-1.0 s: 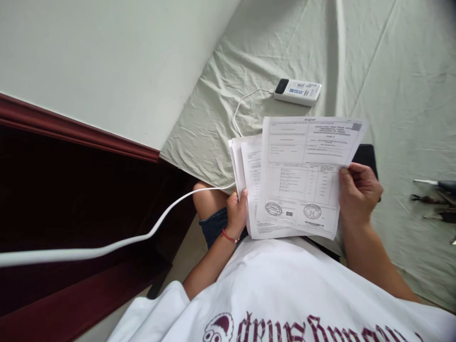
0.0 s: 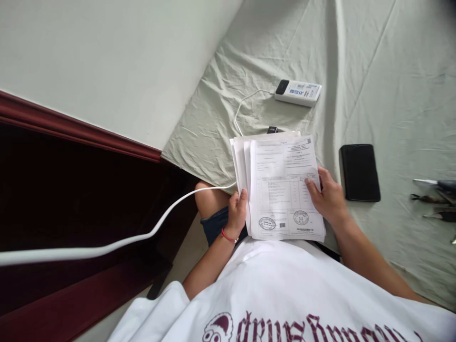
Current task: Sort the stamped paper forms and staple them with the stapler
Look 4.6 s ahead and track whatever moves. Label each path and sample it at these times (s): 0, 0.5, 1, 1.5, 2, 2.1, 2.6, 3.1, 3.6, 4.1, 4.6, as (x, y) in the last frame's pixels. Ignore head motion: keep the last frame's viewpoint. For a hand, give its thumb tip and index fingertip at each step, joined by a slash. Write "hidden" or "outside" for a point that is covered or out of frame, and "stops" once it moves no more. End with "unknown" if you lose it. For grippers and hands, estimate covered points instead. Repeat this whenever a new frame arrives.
left hand: (246, 190)/(250, 192) (253, 194)/(255, 190) (261, 195)/(261, 190) stops
right hand: (306, 180)/(308, 169) (305, 181)/(313, 161) (322, 175)/(331, 158) (333, 181)/(385, 159) (338, 176)/(384, 160) (338, 176)/(383, 161) (351, 178)/(388, 163) (337, 180)/(386, 163) (340, 177)/(379, 164) (362, 187)/(361, 184) (357, 183)/(358, 178)

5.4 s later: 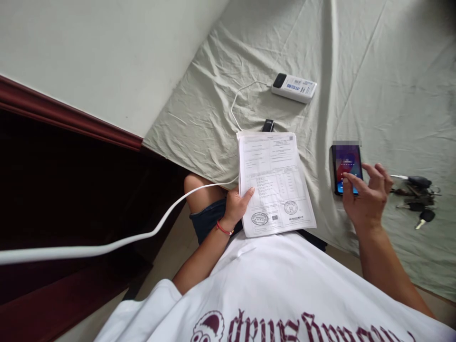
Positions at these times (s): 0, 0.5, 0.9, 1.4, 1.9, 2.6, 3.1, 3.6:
stack of stamped paper forms: (274, 183) (274, 183) (274, 184) (274, 184) (271, 185) (272, 182) (272, 183) (288, 176)
left hand: (255, 188)/(254, 184) (254, 188)/(254, 184) (254, 188)/(254, 183) (255, 188)/(254, 184) (253, 190)/(253, 184) (239, 191)/(242, 190) (238, 195)/(239, 192) (233, 195)/(233, 196)
right hand: (345, 180)/(343, 176) (343, 180)/(342, 175) (343, 179)/(342, 176) (342, 179)/(342, 176) (319, 191)/(320, 178) (302, 182)/(304, 182) (301, 182)/(305, 187) (328, 175)/(331, 178)

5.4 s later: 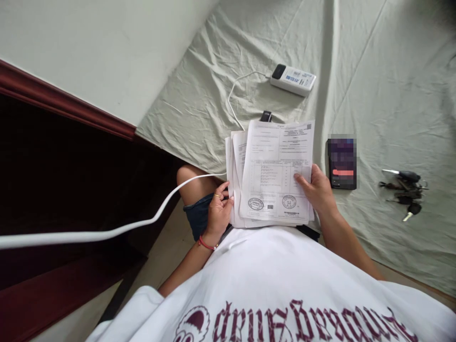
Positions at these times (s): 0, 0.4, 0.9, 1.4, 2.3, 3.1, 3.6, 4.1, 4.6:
stack of stamped paper forms: (273, 175) (271, 176) (278, 174) (274, 172) (276, 171) (286, 172) (274, 176) (280, 178) (270, 182)
left hand: (234, 197)/(228, 183) (232, 195)/(223, 185) (230, 196)/(231, 197) (240, 196)/(237, 201) (233, 193)/(238, 195) (233, 190)/(231, 197) (231, 189)/(231, 191) (233, 189)/(229, 192) (233, 188)/(230, 186)
right hand: (296, 175)/(297, 166) (296, 175)/(293, 168) (306, 173)/(305, 166) (298, 173)/(295, 168) (303, 173)/(301, 169) (322, 169)/(321, 172) (305, 173)/(304, 174) (314, 171)/(314, 171) (298, 173)/(295, 173)

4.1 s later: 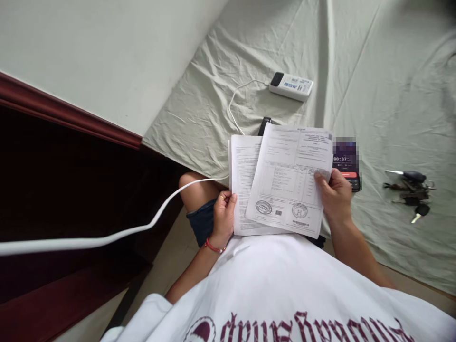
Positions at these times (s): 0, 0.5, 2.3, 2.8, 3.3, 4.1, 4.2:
stack of stamped paper forms: (282, 181) (273, 186) (286, 165) (289, 195) (290, 155) (276, 180) (276, 178)
left hand: (236, 194)/(232, 197) (236, 193)/(233, 191) (254, 189)/(243, 171) (249, 183)/(249, 165) (258, 190)/(259, 178) (251, 178)/(258, 176) (250, 180)/(257, 175)
right hand: (316, 174)/(316, 174) (299, 176)/(297, 177) (299, 184)/(291, 170) (300, 192)/(289, 179) (305, 180)/(300, 177) (299, 185)/(289, 183) (300, 186)/(290, 182)

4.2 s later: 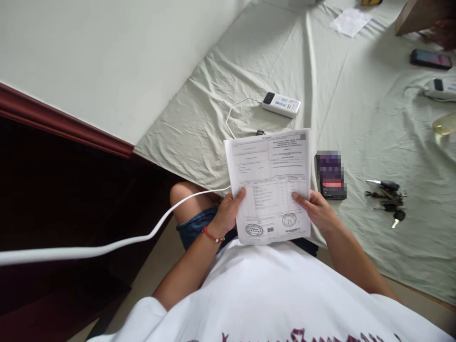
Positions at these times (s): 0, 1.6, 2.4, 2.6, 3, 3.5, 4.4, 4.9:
stack of stamped paper forms: (270, 187) (277, 204) (271, 207) (271, 207) (269, 208) (270, 206) (269, 203) (278, 196)
black stapler: (261, 133) (261, 133) (261, 133) (261, 133) (247, 154) (249, 143) (253, 124) (253, 124)
left hand: (245, 189)/(252, 184) (249, 200)/(251, 203) (247, 203)/(251, 211) (246, 203)/(251, 210) (244, 204)/(251, 210) (245, 204)/(249, 209) (250, 219)/(255, 226) (251, 221)/(259, 226)

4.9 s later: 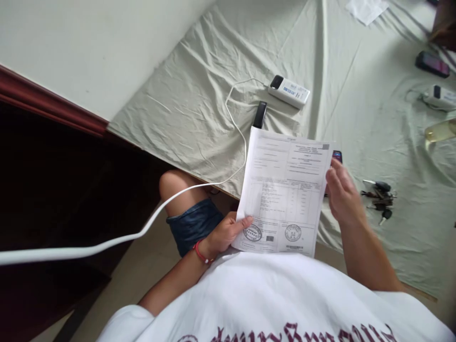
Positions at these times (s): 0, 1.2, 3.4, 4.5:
stack of stamped paper forms: (284, 194) (259, 161) (277, 147) (253, 169)
left hand: (255, 219)/(261, 223) (208, 177)/(214, 181) (189, 206)/(192, 197) (192, 205)/(196, 196)
right hand: (327, 169)/(321, 157) (282, 157)/(280, 158) (311, 149)/(311, 154) (281, 163)/(280, 163)

